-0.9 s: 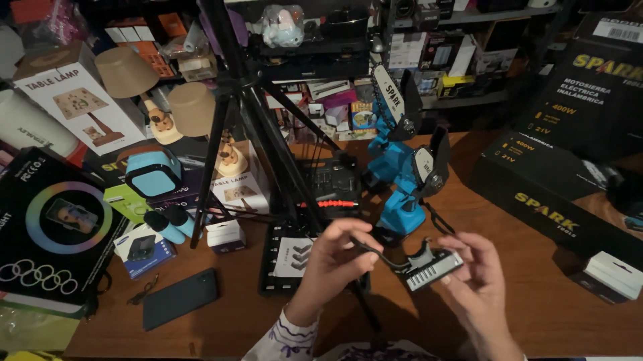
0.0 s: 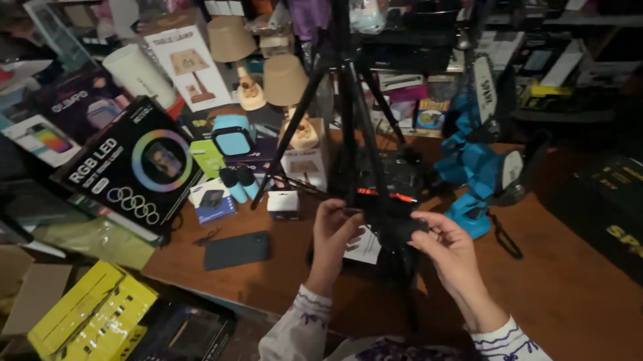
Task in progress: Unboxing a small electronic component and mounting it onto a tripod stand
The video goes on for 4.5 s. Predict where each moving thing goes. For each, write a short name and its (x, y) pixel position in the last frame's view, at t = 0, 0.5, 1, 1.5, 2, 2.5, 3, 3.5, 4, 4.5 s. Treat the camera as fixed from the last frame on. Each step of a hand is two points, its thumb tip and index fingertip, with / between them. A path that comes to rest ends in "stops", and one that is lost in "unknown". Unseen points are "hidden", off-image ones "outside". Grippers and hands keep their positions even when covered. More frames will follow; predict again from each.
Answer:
small black LED light with strap mount: (404, 230) (402, 234) (399, 235) (400, 235) (396, 239) (396, 241) (404, 241) stops
left hand: (358, 217)/(345, 208) (387, 209)/(380, 199) (392, 213)/(398, 208) (389, 245)/(385, 206) (397, 236)/(377, 214) (407, 252)/(392, 222) (403, 235)/(413, 222) stops
right hand: (415, 235)/(416, 216) (415, 244)/(419, 216) (413, 247)/(416, 227) (411, 254)/(427, 237) (424, 235)/(425, 218) (420, 232)/(417, 221) (419, 232)/(419, 224) (430, 226)/(423, 224) (436, 234)/(432, 230) (433, 247)/(433, 243)

